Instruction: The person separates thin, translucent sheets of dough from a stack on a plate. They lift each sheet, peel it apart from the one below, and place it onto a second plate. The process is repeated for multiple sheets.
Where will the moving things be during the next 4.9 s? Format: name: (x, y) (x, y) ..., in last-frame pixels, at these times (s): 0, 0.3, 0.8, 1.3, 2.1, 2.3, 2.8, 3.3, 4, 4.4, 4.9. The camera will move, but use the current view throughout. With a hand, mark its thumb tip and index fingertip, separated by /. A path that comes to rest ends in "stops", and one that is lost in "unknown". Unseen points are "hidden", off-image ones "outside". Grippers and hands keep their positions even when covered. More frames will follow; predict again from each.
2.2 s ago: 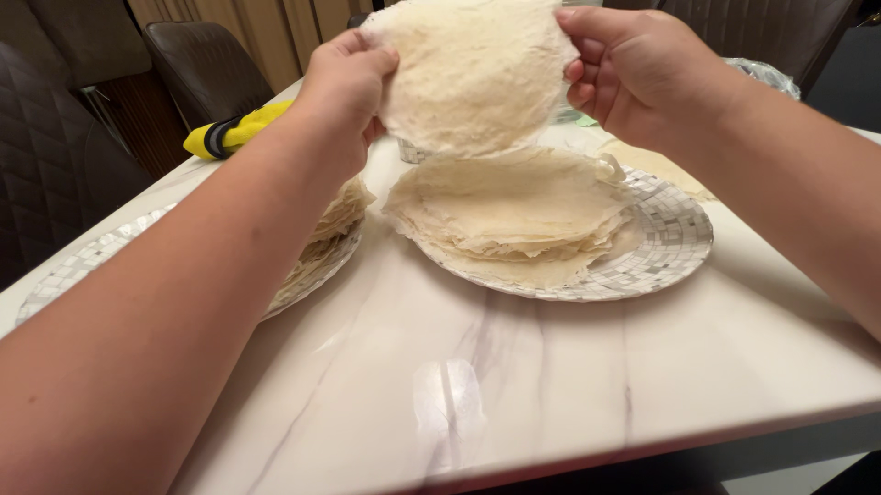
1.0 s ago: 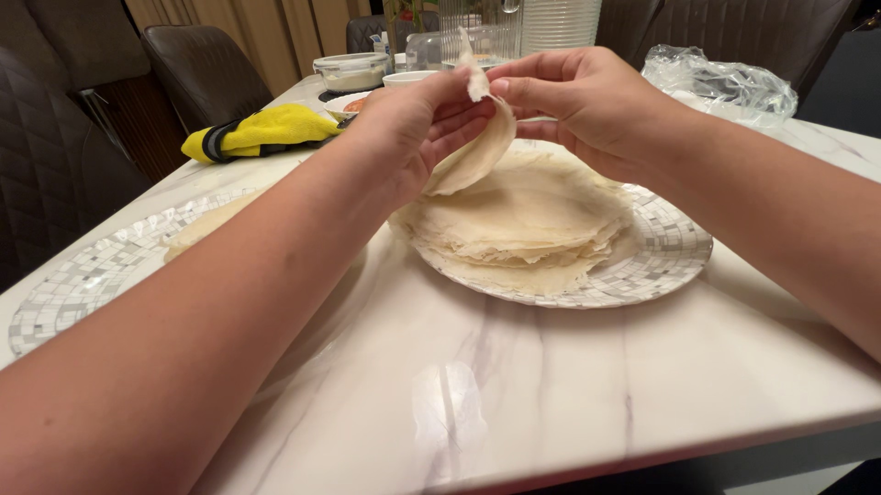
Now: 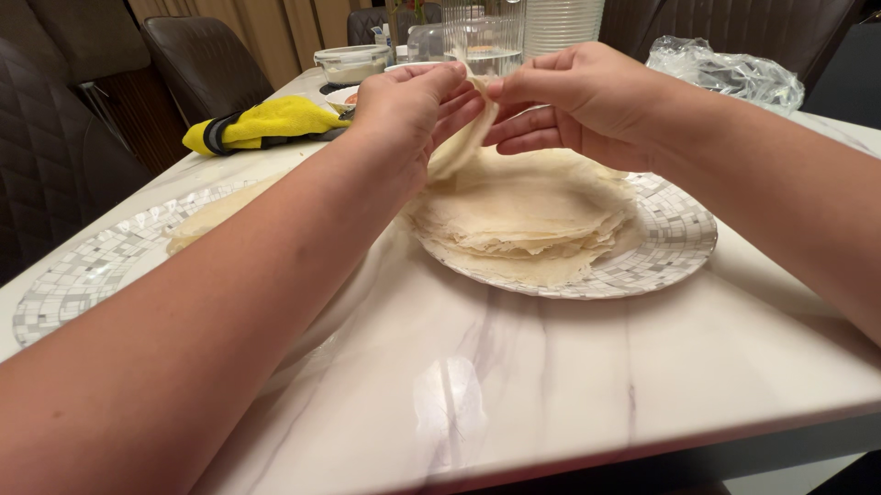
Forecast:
thin translucent dough sheet: (465, 135) (458, 139) (462, 139) (464, 152) (478, 150) (475, 160) (526, 95) (557, 93) (514, 115) (528, 149) (518, 138)
left hand: (456, 65)/(459, 72) (470, 80)/(466, 92) (478, 94)/(472, 104) (482, 106)/(478, 121) (484, 112)/(466, 127) (484, 119)/(466, 122) (499, 37)/(481, 81) (537, 26)/(526, 31) (481, 88)/(482, 93) (499, 103)/(471, 108) (499, 92)/(471, 115)
right hand: (499, 84)/(494, 99) (510, 84)/(496, 97) (504, 94)/(494, 104) (498, 105)/(495, 113) (502, 126)/(502, 132) (493, 126)/(500, 68) (558, 38)/(563, 38) (550, 16)/(559, 31) (515, 72)/(536, 78) (512, 93)/(506, 86) (508, 94)/(511, 85)

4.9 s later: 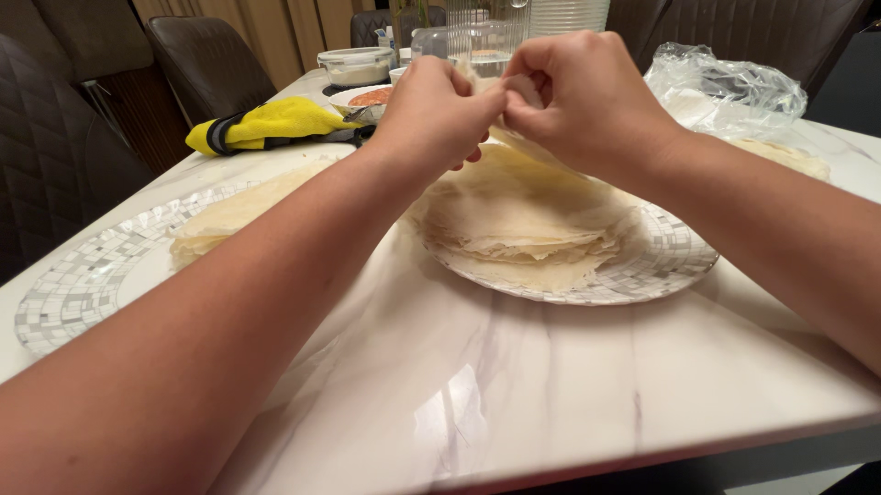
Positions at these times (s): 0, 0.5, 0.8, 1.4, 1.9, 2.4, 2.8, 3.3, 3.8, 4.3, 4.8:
thin translucent dough sheet: (520, 143) (529, 162) (522, 143) (525, 146) (519, 148) (523, 147) (508, 142) (513, 143) (494, 128) (488, 112) (462, 73)
thin translucent dough sheet: hidden hidden hidden hidden hidden hidden (547, 142) (563, 138) (550, 94) (542, 91) (555, 65)
left hand: (503, 97)/(474, 119) (492, 88)/(485, 118) (506, 100)/(489, 117) (508, 124)/(486, 128) (491, 86)/(495, 114) (509, 93)/(501, 119) (484, 88)/(477, 110) (492, 78)/(500, 98) (454, 78)/(458, 85) (450, 48)/(467, 54) (415, 49)/(420, 74)
right hand: (511, 100)/(515, 90) (498, 104)/(499, 89) (505, 80)/(508, 74) (512, 81)/(520, 77) (496, 95)/(506, 84) (513, 88)/(523, 90) (510, 90)/(509, 94) (520, 79)/(518, 90) (543, 50)/(534, 58) (548, 37)/(531, 58) (581, 25)/(566, 46)

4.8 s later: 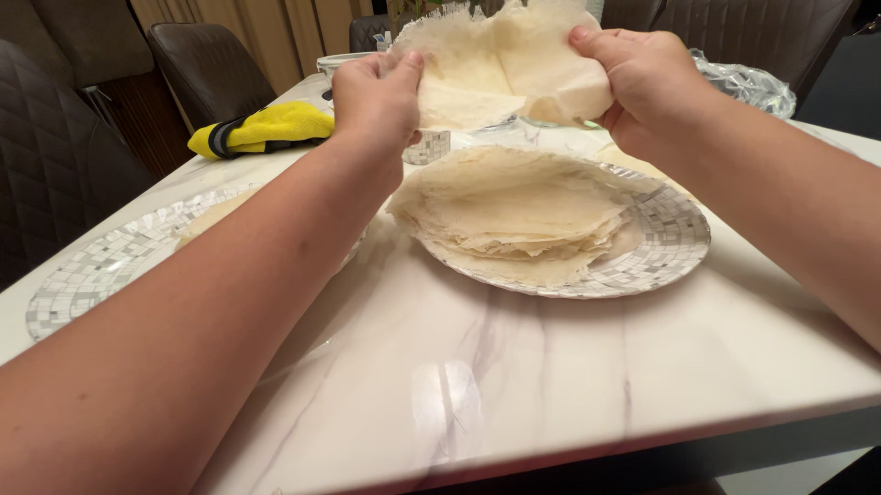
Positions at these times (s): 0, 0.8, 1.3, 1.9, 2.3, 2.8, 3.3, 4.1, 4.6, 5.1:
thin translucent dough sheet: (461, 76) (439, 66) (440, 90) (399, 121) (385, 84) (403, 49) (476, 37) (490, 71) (460, 72) (491, 140)
thin translucent dough sheet: (553, 66) (573, 51) (610, 88) (615, 117) (529, 178) (528, 207) stops
left hand: (415, 53)/(420, 77) (381, 44)/(385, 66) (365, 65)/(361, 85) (342, 62)/(343, 84) (325, 23)/(335, 36) outside/(330, 4) (418, 9)/(415, 14) (404, 81)/(411, 13) (381, 76)/(379, 51) (488, 49)/(494, 83)
right hand: (579, 26)/(564, 48) (618, 24)/(604, 38) (652, 37)/(653, 50) (573, 69)/(577, 72) (494, 146)/(495, 139) (450, 127)/(465, 92) (544, 43)/(527, 63) (573, 12)/(561, 24) (558, 25)/(556, 32) (511, 72)/(497, 82)

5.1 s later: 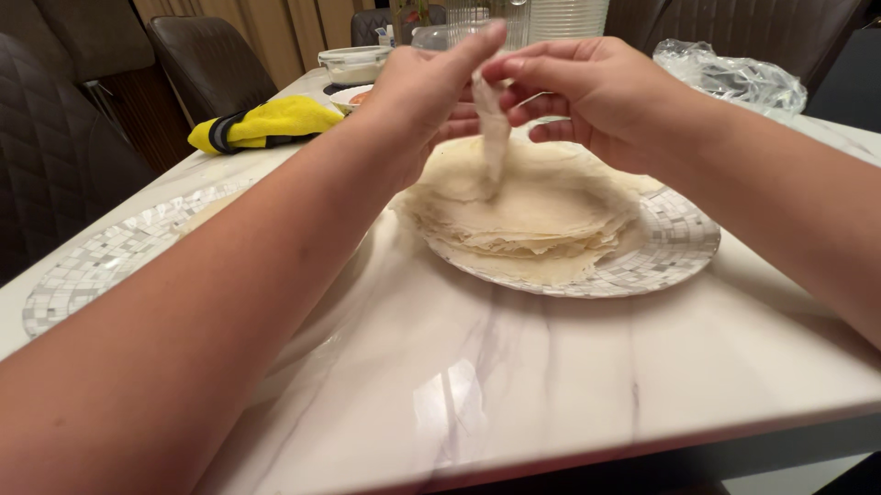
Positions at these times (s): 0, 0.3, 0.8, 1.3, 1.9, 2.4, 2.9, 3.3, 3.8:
thin translucent dough sheet: (491, 135) (485, 144) (498, 139) (495, 137) (495, 140) (512, 146) (517, 149) (518, 151) (527, 147)
left hand: (489, 42)/(495, 77) (471, 73)/(479, 77) (457, 35)/(473, 74) (453, 61)/(467, 67) (479, 66)/(483, 71) (494, 87)/(493, 99) (501, 90)/(493, 108) (498, 92)/(489, 108) (504, 87)/(497, 113)
right hand: (513, 65)/(498, 76) (509, 81)/(506, 83) (506, 95)/(495, 84) (509, 90)/(499, 70) (511, 90)/(502, 74) (507, 84)/(511, 93) (509, 89)/(509, 100) (510, 89)/(511, 103) (506, 92)/(508, 111)

